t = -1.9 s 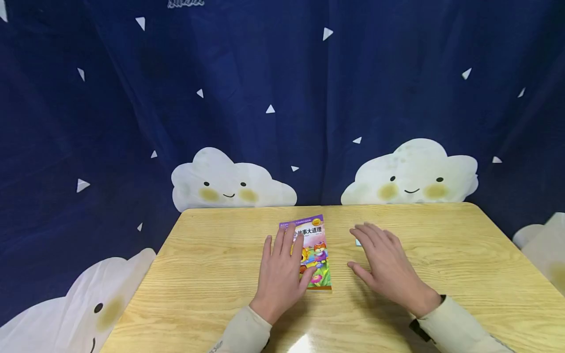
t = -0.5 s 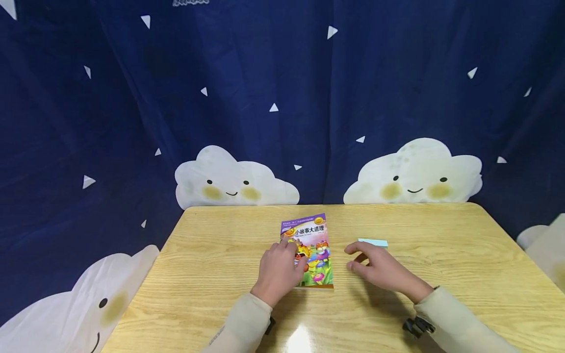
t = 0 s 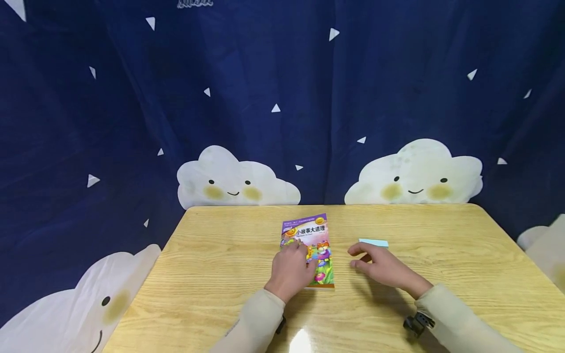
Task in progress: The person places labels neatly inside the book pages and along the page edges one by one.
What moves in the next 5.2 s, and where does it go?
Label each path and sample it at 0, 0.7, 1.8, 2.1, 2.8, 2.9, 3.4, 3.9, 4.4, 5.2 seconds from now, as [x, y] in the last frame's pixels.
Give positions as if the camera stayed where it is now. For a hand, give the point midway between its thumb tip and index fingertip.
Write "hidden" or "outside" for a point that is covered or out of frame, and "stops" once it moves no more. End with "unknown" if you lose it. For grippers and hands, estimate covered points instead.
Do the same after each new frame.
colorful children's storybook: [308, 251] [306, 250] [307, 253] [303, 253] [303, 253] [304, 252] [310, 250] [316, 250] [323, 252] [323, 251]
left hand: [312, 261] [327, 259] [325, 261] [320, 260] [319, 256] [319, 255] [324, 250] [326, 246] [327, 242] [307, 236]

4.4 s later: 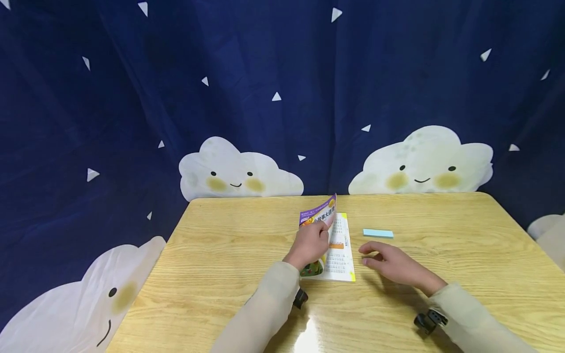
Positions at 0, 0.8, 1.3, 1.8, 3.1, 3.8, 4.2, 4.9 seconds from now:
colorful children's storybook: [326, 244] [325, 244] [318, 243] [310, 242] stops
left hand: [330, 234] [310, 229] [288, 229] [268, 231] [281, 237] [289, 240] [302, 236] [300, 245]
right hand: [361, 256] [358, 255] [345, 250] [341, 254] [341, 254] [342, 255] [343, 255] [347, 256]

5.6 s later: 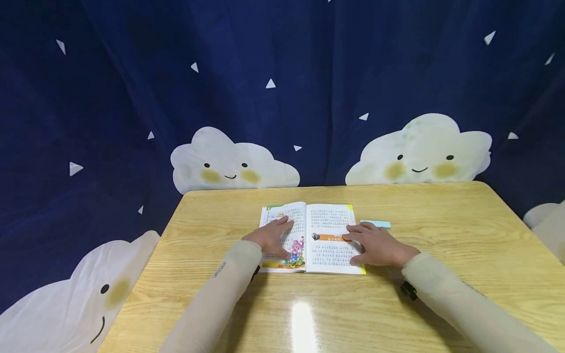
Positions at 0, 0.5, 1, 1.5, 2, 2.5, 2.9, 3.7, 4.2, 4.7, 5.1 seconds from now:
right hand: [348, 248] [350, 246] [358, 243] [371, 226] [377, 224] [379, 220] [377, 218] [377, 223] stops

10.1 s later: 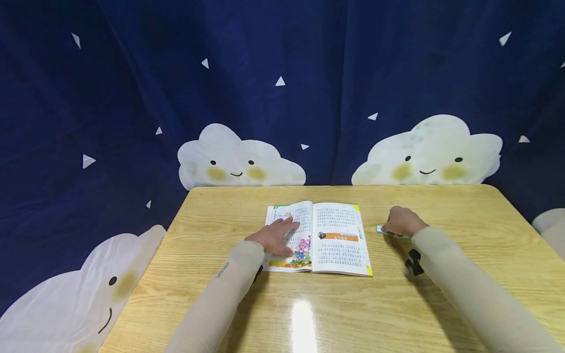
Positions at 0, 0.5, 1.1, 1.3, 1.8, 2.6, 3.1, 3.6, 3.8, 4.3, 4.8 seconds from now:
right hand: [391, 232] [392, 231] [393, 230] [392, 230] [392, 230] [392, 230] [393, 230] [392, 229] [392, 229] [393, 230] [382, 225]

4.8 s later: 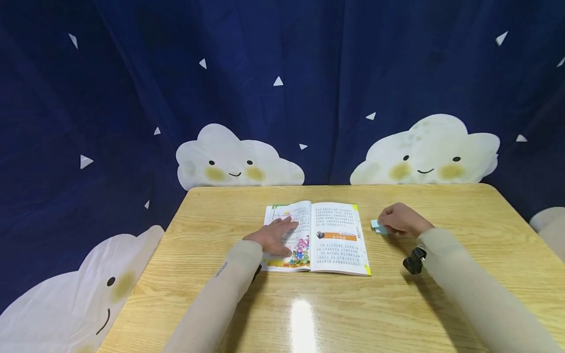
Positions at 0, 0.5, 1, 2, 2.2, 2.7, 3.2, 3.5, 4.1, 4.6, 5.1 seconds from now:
single light blue sticky label: [378, 224] [372, 218] [361, 212] [353, 210] stops
right hand: [381, 224] [375, 219] [367, 213] [359, 212] [361, 212] [361, 212] [361, 212] [360, 212] [359, 212] [358, 203] [353, 214]

